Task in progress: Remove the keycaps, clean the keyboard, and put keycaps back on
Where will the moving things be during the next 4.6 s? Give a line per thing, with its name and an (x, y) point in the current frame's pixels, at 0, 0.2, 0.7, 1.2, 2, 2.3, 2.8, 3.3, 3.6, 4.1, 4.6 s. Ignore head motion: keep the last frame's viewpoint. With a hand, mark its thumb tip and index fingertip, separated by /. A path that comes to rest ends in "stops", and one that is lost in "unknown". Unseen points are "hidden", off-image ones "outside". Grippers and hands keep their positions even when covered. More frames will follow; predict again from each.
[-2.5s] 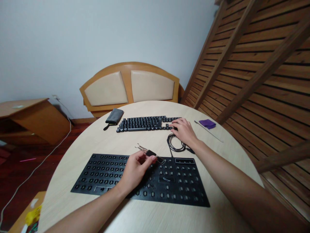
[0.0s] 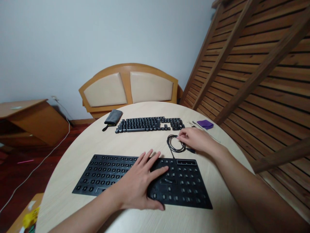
black keyboard without keycaps: (143, 181) (143, 181) (146, 179) (150, 180) (149, 180) (156, 173) (165, 155) (166, 153) (166, 152) stops
coiled black keyboard cable: (176, 144) (175, 144) (182, 147) (182, 151) (170, 153) (173, 149) (180, 136) stops
purple cleaning cloth: (205, 124) (205, 124) (205, 124) (205, 124) (205, 124) (205, 124) (205, 124) (204, 124) (205, 122) (160, 133) (138, 145)
left hand: (162, 212)/(168, 168) (159, 211)/(163, 161) (157, 206)/(167, 160) (159, 203)/(170, 163) (167, 210)/(169, 161) (168, 207)/(167, 162) (156, 173)/(161, 158) (153, 170)/(160, 157) (152, 166)/(157, 155) (151, 157)/(150, 141) (143, 146)/(144, 145)
right hand: (178, 137)/(180, 138) (174, 144)/(167, 137) (176, 143)/(174, 144) (177, 141)/(170, 145) (173, 156)/(172, 159) (177, 150)/(171, 151) (182, 134)/(181, 134) (211, 123)/(206, 124) (210, 122)/(205, 122) (168, 132)/(163, 133) (152, 147)/(148, 142)

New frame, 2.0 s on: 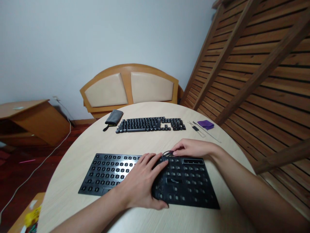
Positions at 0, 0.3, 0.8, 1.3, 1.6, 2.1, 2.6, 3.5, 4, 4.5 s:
black keyboard without keycaps: (149, 180) (156, 173) (165, 155) (165, 154) (166, 152) stops
coiled black keyboard cable: (170, 153) (173, 150) (180, 136) stops
purple cleaning cloth: (206, 124) (206, 124) (206, 124) (205, 124) (205, 122) (159, 133) (137, 145) (146, 147) (144, 154) (118, 137)
left hand: (167, 211)/(169, 162) (167, 208)/(167, 162) (156, 174)/(161, 159) (153, 171)/(159, 157) (152, 167)/(157, 155) (151, 158)/(150, 141) (143, 146)/(144, 145) (145, 155)/(150, 151) (150, 158)/(150, 158) (117, 140)/(119, 139)
right hand: (173, 157)/(172, 160) (177, 151)/(171, 151) (182, 135)/(182, 135) (212, 124)/(206, 124) (210, 122)/(205, 122) (167, 133)/(163, 133) (151, 148)/(148, 143) (153, 153)/(149, 153) (153, 155)/(151, 157) (153, 169)/(149, 144)

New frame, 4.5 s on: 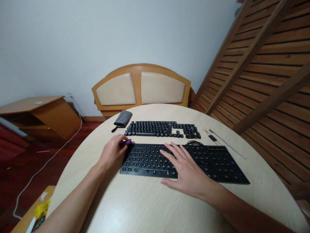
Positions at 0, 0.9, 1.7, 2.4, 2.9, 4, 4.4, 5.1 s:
purple cleaning cloth: (127, 142) (133, 149) (132, 148) (128, 142) (124, 147) (123, 153) (127, 154) (125, 154)
left hand: (125, 144)/(128, 142) (128, 154)/(135, 153) (134, 150)/(136, 150) (128, 143)/(128, 144) (127, 146)/(126, 148) (125, 156)/(126, 157) (130, 155)/(130, 158) (122, 158)/(127, 158)

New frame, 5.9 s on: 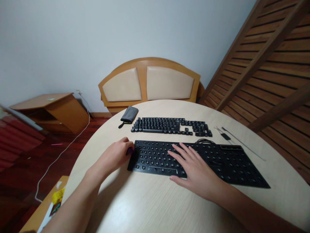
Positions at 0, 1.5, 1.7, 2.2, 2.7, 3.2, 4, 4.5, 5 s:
purple cleaning cloth: (130, 150) (135, 148) (135, 149) (134, 149) (134, 151) (133, 151) (134, 158) (135, 164) (136, 172)
left hand: (128, 152)/(132, 153) (131, 146)/(139, 148) (129, 148)/(139, 151) (130, 148)/(139, 149) (127, 152)/(139, 152) (129, 154)/(138, 152) (126, 162)/(139, 160) (127, 167)/(140, 168) (132, 178)/(139, 178)

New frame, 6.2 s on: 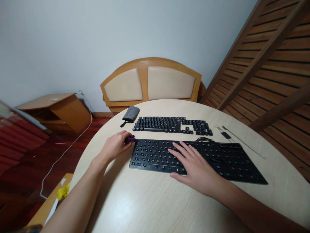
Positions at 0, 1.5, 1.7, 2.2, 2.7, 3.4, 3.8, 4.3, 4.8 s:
purple cleaning cloth: (130, 139) (128, 142) (129, 145) (127, 156) (127, 156) (136, 140) (134, 137) (133, 138) (133, 141)
left hand: (132, 141)/(132, 139) (129, 146)/(133, 145) (131, 148)/(134, 147) (127, 162)/(131, 161) (128, 162)/(131, 161) (136, 144)/(141, 140) (137, 137)/(139, 135) (135, 141)/(137, 139) (133, 144)/(137, 141)

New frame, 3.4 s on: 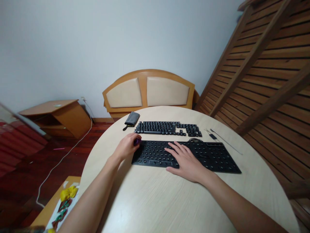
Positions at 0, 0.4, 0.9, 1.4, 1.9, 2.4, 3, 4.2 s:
purple cleaning cloth: (137, 141) (135, 138) (134, 140) (134, 142) (131, 151) (132, 152) (140, 160) (139, 157)
left hand: (137, 144)/(141, 141) (138, 138)/(139, 137) (136, 142)/(137, 140) (135, 145)/(137, 142) (131, 156)/(135, 153) (131, 157)/(135, 155) (138, 164)/(142, 161) (140, 159)/(143, 159)

